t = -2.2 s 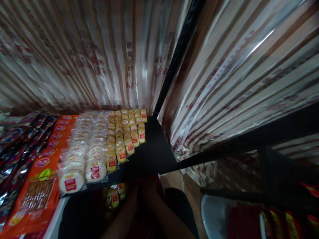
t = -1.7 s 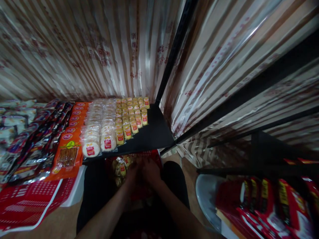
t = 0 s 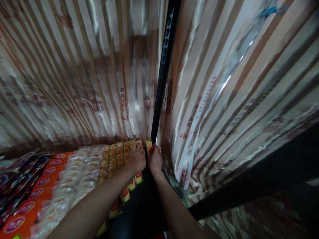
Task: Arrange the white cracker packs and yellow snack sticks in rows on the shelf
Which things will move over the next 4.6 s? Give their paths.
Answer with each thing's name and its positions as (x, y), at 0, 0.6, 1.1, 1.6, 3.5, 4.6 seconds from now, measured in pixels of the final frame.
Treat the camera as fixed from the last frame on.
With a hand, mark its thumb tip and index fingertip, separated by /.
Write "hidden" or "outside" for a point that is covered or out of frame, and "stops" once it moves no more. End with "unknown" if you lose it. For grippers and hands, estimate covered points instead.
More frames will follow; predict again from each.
right hand: (151, 152)/(154, 146) (146, 150)/(146, 146) (146, 151)/(145, 146) (153, 158)/(150, 152) unknown

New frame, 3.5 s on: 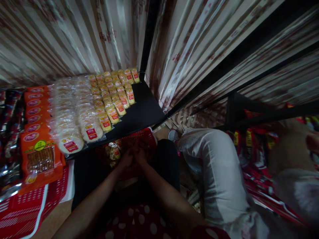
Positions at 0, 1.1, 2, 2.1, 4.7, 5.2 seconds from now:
yellow snack pack: hidden (144, 126) (140, 78) (138, 77) (136, 75) (136, 75)
left hand: (132, 156)/(135, 149) (141, 128)/(141, 122) (139, 87)/(140, 83) (137, 86)/(138, 81) (119, 157)/(120, 153) (122, 161)/(125, 158)

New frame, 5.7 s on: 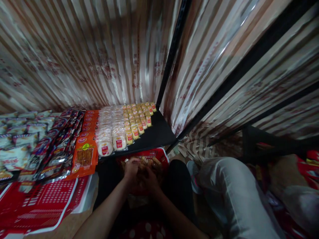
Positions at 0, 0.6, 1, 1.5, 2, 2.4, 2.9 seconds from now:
yellow snack pack: (142, 169) (147, 158) (150, 153) (146, 151) (149, 149) (153, 134) (148, 126)
left hand: (138, 162)/(140, 161) (142, 157)/(141, 152) (149, 163)/(150, 153) (143, 153)/(144, 150) (149, 143)/(149, 144) (150, 135)/(149, 129) (147, 134)/(148, 129)
right hand: (140, 175)/(142, 167) (147, 160)/(149, 157) (151, 154)/(152, 153) (151, 156)/(150, 146) (150, 154)/(150, 146) (152, 138)/(154, 133) (147, 128)/(151, 125)

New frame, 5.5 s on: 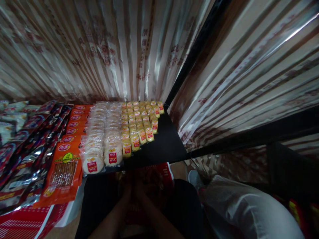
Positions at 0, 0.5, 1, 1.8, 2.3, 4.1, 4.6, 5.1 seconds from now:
yellow snack pack: hidden (143, 182) (163, 168) (161, 132) (158, 130) (155, 129) stops
right hand: (131, 177)/(127, 176) (145, 192)/(144, 183) (161, 180)/(165, 169) (159, 135)/(162, 130) (157, 133)/(160, 129) unknown

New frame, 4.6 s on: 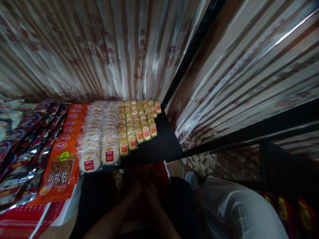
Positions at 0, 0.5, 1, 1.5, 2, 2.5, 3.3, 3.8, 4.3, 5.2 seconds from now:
yellow snack pack: hidden hidden (144, 167) (143, 143) (140, 140) stops
right hand: (145, 185)/(141, 177) (141, 192)/(135, 181) (145, 178)/(146, 167) (146, 153)/(146, 140) (144, 150)/(145, 137) (144, 147)/(151, 137) (146, 134)/(154, 126) (144, 134)/(153, 126) stops

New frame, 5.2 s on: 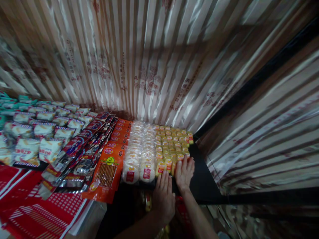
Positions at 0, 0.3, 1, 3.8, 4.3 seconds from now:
left hand: (175, 194)/(172, 178) (171, 189)/(175, 179) (170, 197)/(171, 188) (149, 125)/(148, 127) unknown
right hand: (181, 163)/(187, 156) (186, 165)/(189, 157) (185, 164)/(189, 157) (153, 126)/(151, 127) (153, 125)/(153, 125)

